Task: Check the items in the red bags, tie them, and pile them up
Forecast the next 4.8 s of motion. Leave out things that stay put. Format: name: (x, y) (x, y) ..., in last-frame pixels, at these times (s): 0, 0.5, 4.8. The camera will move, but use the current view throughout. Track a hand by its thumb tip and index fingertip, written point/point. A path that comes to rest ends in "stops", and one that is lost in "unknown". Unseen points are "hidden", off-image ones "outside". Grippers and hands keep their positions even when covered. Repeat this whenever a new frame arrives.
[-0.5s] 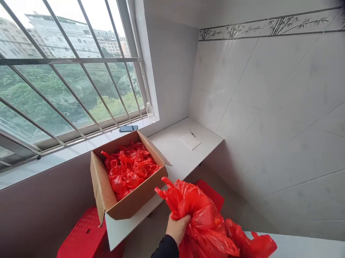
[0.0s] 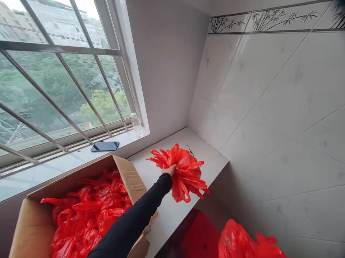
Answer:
bunch of red plastic bags: (182, 172) (162, 148) hidden
left hand: (172, 162)/(172, 164) (157, 143)/(155, 145) unknown

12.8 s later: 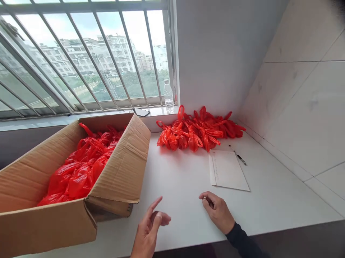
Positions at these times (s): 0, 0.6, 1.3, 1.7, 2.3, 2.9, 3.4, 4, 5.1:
small red plastic bag: (166, 138) (163, 140) (161, 166) (160, 190) (161, 184) (170, 179) (170, 178) (164, 178) (160, 185)
left hand: (161, 209)/(162, 197) (160, 145)/(158, 145) unknown

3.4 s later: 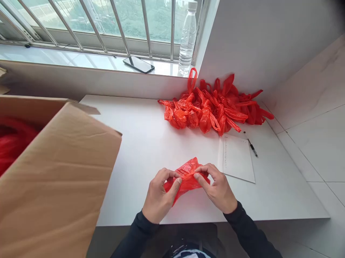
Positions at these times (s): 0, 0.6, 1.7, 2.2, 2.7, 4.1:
small red plastic bag: (185, 178) (180, 180) (188, 213) (196, 202) (186, 202) (181, 186)
left hand: (178, 177)/(177, 179) (156, 174)/(157, 171) (149, 238)/(148, 257) (169, 184)/(167, 182) (201, 189)/(200, 203) (160, 193)/(164, 174)
right hand: (198, 173)/(198, 174) (214, 166)/(211, 169) (239, 166)/(225, 177) (219, 179)/(213, 172) unknown

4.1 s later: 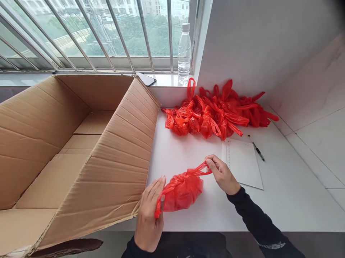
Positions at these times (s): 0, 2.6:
small red plastic bag: (182, 191) (176, 114)
left hand: (163, 198)/(166, 180) (204, 189)/(211, 181)
right hand: (205, 161)/(204, 167) (243, 156)/(243, 151)

